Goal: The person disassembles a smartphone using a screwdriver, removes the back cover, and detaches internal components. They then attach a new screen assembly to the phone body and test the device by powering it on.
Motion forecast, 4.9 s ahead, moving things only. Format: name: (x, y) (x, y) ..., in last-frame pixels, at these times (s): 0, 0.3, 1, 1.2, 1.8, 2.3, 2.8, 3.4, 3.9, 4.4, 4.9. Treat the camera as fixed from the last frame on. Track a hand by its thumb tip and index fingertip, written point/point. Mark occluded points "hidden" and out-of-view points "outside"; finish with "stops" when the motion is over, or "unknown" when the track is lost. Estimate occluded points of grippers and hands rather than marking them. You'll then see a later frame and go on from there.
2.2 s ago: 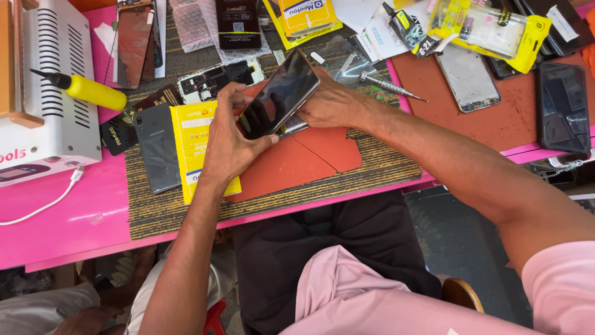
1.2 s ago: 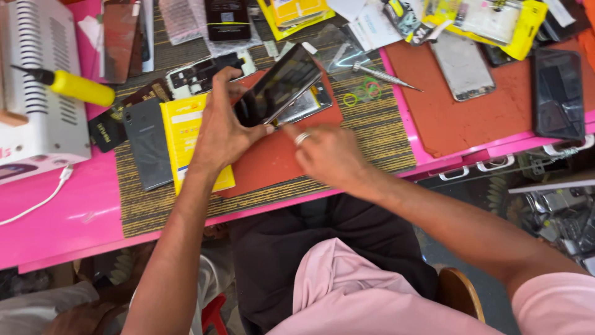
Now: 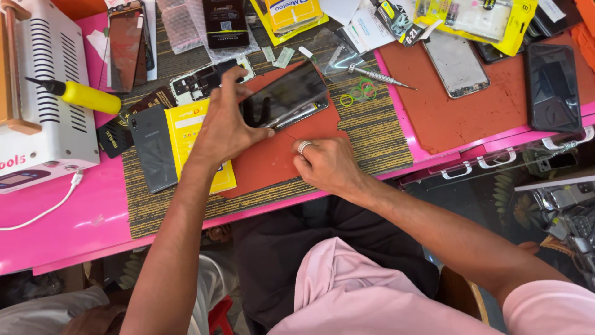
left hand: (272, 136)/(243, 73) (276, 138)/(257, 75) (279, 133)/(252, 73) (279, 133)/(251, 73) (280, 132)/(250, 73) (280, 135)/(250, 73) (278, 131)/(252, 69) stops
right hand: (300, 153)/(296, 147) (311, 119)/(300, 113) (318, 24)/(303, 22) stops

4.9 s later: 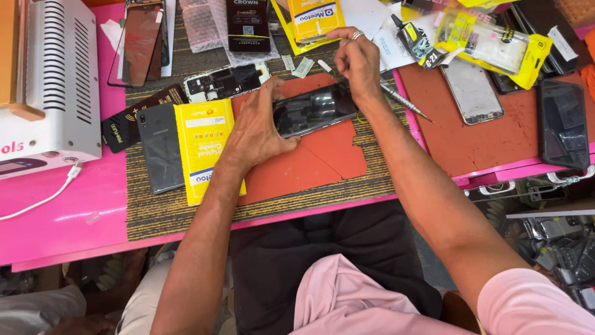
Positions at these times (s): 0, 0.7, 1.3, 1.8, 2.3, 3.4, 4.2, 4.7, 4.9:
left hand: (297, 139)/(280, 78) (297, 144)/(283, 78) (236, 57)/(234, 71) (240, 60)/(233, 76) (241, 62)/(234, 76) (244, 65)/(238, 72) stops
right hand: (349, 43)/(331, 38) (346, 44)/(329, 40) (347, 38)/(329, 34) (347, 39)/(330, 36) (343, 39)/(325, 40) (333, 32)/(321, 36) stops

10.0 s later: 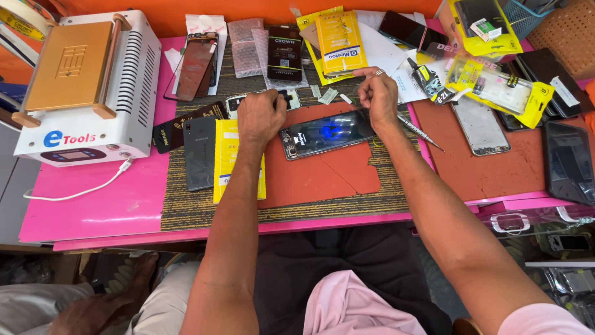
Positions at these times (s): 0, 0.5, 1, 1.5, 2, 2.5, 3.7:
left hand: (281, 96)/(277, 102) (281, 95)/(278, 102) (281, 95)/(277, 102) (281, 96)/(277, 101) (285, 95)/(280, 102) (283, 95)/(277, 102) (319, 91)/(316, 89)

